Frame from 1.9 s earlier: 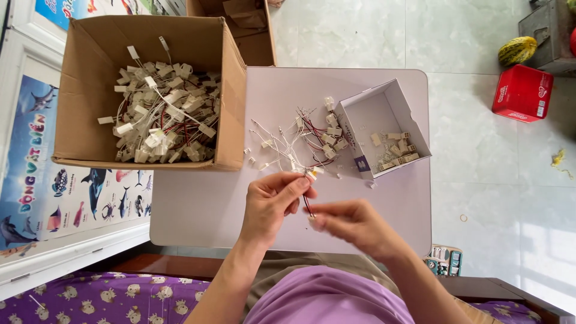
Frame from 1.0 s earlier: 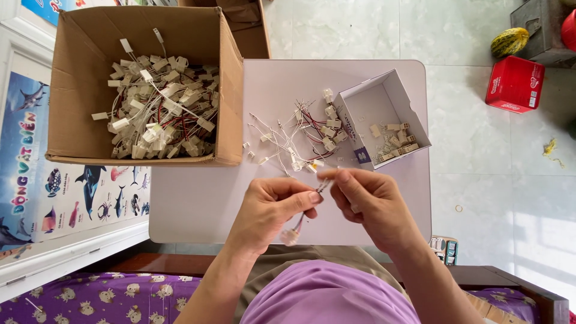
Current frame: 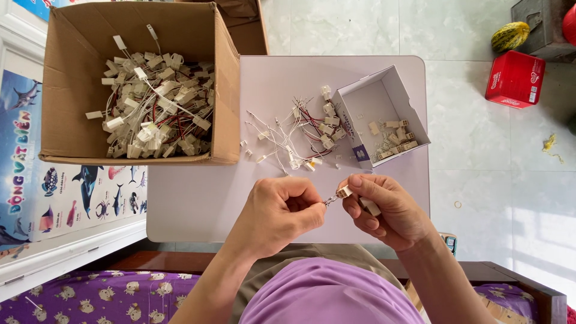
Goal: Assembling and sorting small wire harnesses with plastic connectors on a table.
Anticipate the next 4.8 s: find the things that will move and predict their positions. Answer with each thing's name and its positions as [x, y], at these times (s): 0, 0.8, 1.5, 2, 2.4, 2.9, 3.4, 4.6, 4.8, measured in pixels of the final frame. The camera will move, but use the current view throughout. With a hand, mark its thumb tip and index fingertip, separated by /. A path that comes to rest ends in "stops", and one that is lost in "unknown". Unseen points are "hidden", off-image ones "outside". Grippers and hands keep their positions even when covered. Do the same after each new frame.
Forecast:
red and black wire lead with white plug: [326, 203] [321, 195] [321, 212] [314, 219] [324, 205] [329, 204] [321, 193] [324, 209] [311, 220]
white plastic connector housing: [344, 192] [330, 191] [337, 202] [329, 205] [342, 197] [341, 198] [335, 190] [329, 208] [326, 205]
left hand: [319, 208]/[314, 216] [318, 197]/[319, 204] [299, 187]/[299, 186] [312, 186]/[311, 183] [327, 156]/[326, 157] [332, 192]/[331, 187] [328, 197]/[328, 188] [319, 208]/[320, 198] [262, 163]/[258, 152]
right hand: [359, 176]/[345, 192] [342, 182]/[328, 190] [337, 191]/[330, 196] [328, 195]/[321, 206] [342, 186]/[333, 196] [344, 185]/[339, 193] [346, 184]/[343, 187] [336, 193]/[335, 202] [324, 189]/[322, 201]

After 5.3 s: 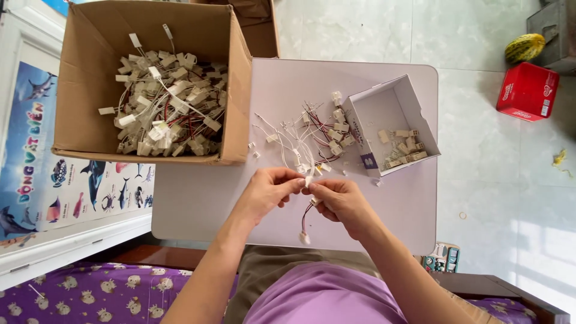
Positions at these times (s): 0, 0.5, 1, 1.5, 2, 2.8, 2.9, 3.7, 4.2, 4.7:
red and black wire lead with white plug: [304, 219] [321, 222] [310, 230] [298, 238] [338, 193] [342, 197] [342, 198] [338, 197] [319, 209] [321, 211]
white plastic connector housing: [315, 202] hidden hidden hidden [350, 191] [357, 189] [358, 190] [342, 196] [342, 198] [334, 201]
white wire lead with white plug: [310, 171] [312, 176] [343, 168] [301, 188] [333, 181] [300, 234] [300, 234] [297, 240] [297, 206] [298, 210]
tiny white plastic clip: [252, 145] [252, 145] [252, 145] [252, 145] [252, 145] [252, 145] [252, 145] [252, 145] [252, 145] [277, 162]
left hand: [298, 179]/[302, 180] [318, 186]/[316, 185] [318, 190]/[321, 191] [301, 157]/[303, 158] [330, 185]/[328, 186] [333, 206]/[329, 213] [333, 207]/[327, 214] [334, 204]/[333, 212] [277, 176]/[277, 170] [267, 173]/[269, 158]
right hand: [311, 185]/[303, 194] [315, 199]/[316, 196] [317, 201]/[320, 201] [302, 215]/[301, 217] [352, 172]/[342, 174] [368, 167]/[352, 183] [370, 168]/[352, 183] [347, 182]/[338, 189] [342, 180]/[333, 195] [334, 184]/[327, 199]

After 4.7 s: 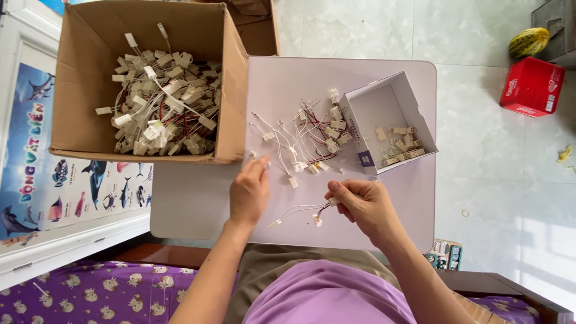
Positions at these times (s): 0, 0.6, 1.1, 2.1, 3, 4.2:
red and black wire lead with white plug: [321, 211] [302, 210] [308, 212] [242, 121] [160, 91] [160, 91]
white plastic connector housing: [334, 201] [320, 198] [324, 202] hidden hidden hidden
white wire lead with white plug: [297, 210] [304, 200] hidden hidden hidden hidden
red and black wire lead with white plug: hidden hidden hidden hidden [326, 174] [307, 225]
white plastic connector housing: hidden hidden hidden hidden [340, 209] [360, 189]
tiny white plastic clip: [277, 162] [309, 183] [319, 188] hidden hidden hidden
left hand: [267, 172]/[269, 158] [302, 184]/[302, 179] [314, 194]/[317, 187] [244, 134]/[238, 130] [320, 184]/[314, 197] [326, 198]/[335, 203]
right hand: [333, 183]/[327, 198] [319, 184]/[308, 196] [323, 186]/[313, 200] [348, 164]/[338, 181] [330, 184]/[319, 189] [337, 179]/[327, 183]

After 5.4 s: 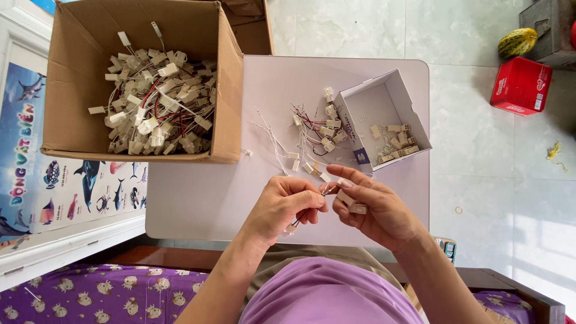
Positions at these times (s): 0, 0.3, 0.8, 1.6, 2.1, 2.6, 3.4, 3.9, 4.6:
red and black wire lead with white plug: [304, 212] [332, 204] [335, 204] [331, 208] [330, 209] [320, 203] [313, 197] [310, 205] [300, 205]
white plastic connector housing: [346, 198] [350, 194] [345, 195] [342, 197] [340, 197] [330, 196] [320, 194] [330, 194] [317, 198]
tiny white plastic clip: [248, 153] [248, 153] [248, 153] [248, 153] [248, 153] [248, 153] [248, 153] [277, 167] [312, 184]
left hand: [318, 198]/[320, 207] [328, 208]/[329, 218] [329, 210]/[319, 220] [328, 215]/[317, 220] [331, 216]/[317, 221] [314, 209]/[312, 220] [310, 195]/[314, 204] [252, 171]/[251, 149] [305, 189]/[308, 185]
right hand: [351, 183]/[329, 170] [354, 171]/[341, 193] [349, 169]/[337, 195] [343, 169]/[335, 201] [341, 170]/[333, 201] [338, 178]/[321, 199] [329, 189]/[317, 187] [332, 185]/[323, 193] [320, 187]/[317, 201]

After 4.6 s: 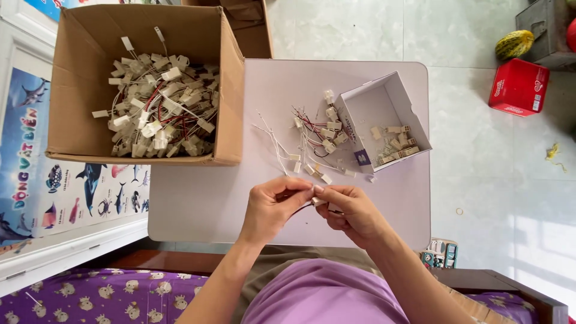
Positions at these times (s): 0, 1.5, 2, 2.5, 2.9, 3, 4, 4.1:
red and black wire lead with white plug: [301, 208] [318, 203] [298, 217] [305, 230] [311, 247] [333, 259] [331, 221] [328, 223]
white plastic connector housing: [319, 201] [323, 201] [319, 210] [315, 206] [319, 219] [327, 223] [345, 199] [343, 200]
white wire lead with white plug: [279, 159] [279, 159] [279, 159] [280, 163] [290, 170] [293, 175] [296, 217] [296, 215]
tiny white plastic clip: [313, 187] [320, 200] hidden hidden hidden hidden hidden hidden
left hand: [306, 192]/[309, 188] [316, 207]/[317, 194] [288, 180]/[291, 184] [291, 166]/[292, 176] [294, 166]/[295, 174] [292, 161]/[294, 167] [310, 184]/[317, 187] [310, 186]/[316, 189]
right hand: [321, 190]/[318, 204] [330, 192]/[327, 197] [321, 199]/[320, 206] [308, 187]/[295, 192] [307, 193]/[295, 199] [311, 199]/[297, 210] [339, 170]/[330, 174] [336, 171]/[324, 172]

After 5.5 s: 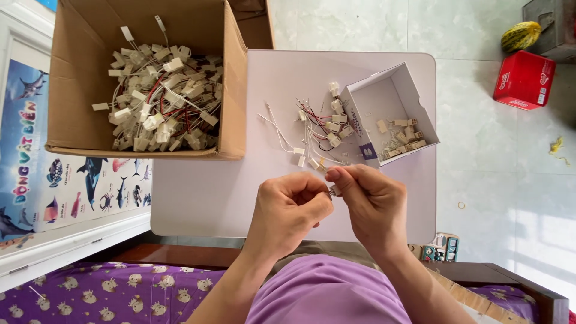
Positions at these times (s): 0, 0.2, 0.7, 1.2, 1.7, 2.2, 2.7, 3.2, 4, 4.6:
red and black wire lead with white plug: [330, 192] [330, 192] [382, 207] [348, 200] [337, 187] [336, 185] [249, 141] [156, 95] stops
white plastic connector housing: [336, 190] [335, 191] [399, 197] [370, 192] [351, 186] [349, 182] [344, 187] hidden hidden hidden
white wire lead with white plug: [322, 194] [323, 194] [360, 212] [336, 203] hidden hidden hidden hidden hidden hidden
red and black wire lead with white plug: hidden hidden hidden hidden hidden hidden hidden [324, 120] [321, 118] [288, 155]
left hand: [324, 197]/[326, 202] [327, 199]/[325, 203] [332, 171]/[330, 170] [348, 159]/[347, 154] [346, 180]/[343, 174] [349, 190]/[343, 179] [342, 196]/[339, 183] [224, 95]/[218, 83] [285, 176]/[284, 170] [274, 134]/[282, 137]
right hand: [337, 173]/[331, 173] [334, 175]/[330, 175] [405, 181]/[392, 193] [371, 177]/[361, 187] [360, 175]/[344, 178] [358, 171]/[357, 178] [351, 171]/[352, 185] [329, 122]/[330, 119] [328, 126]/[331, 122] [289, 168]/[295, 170]

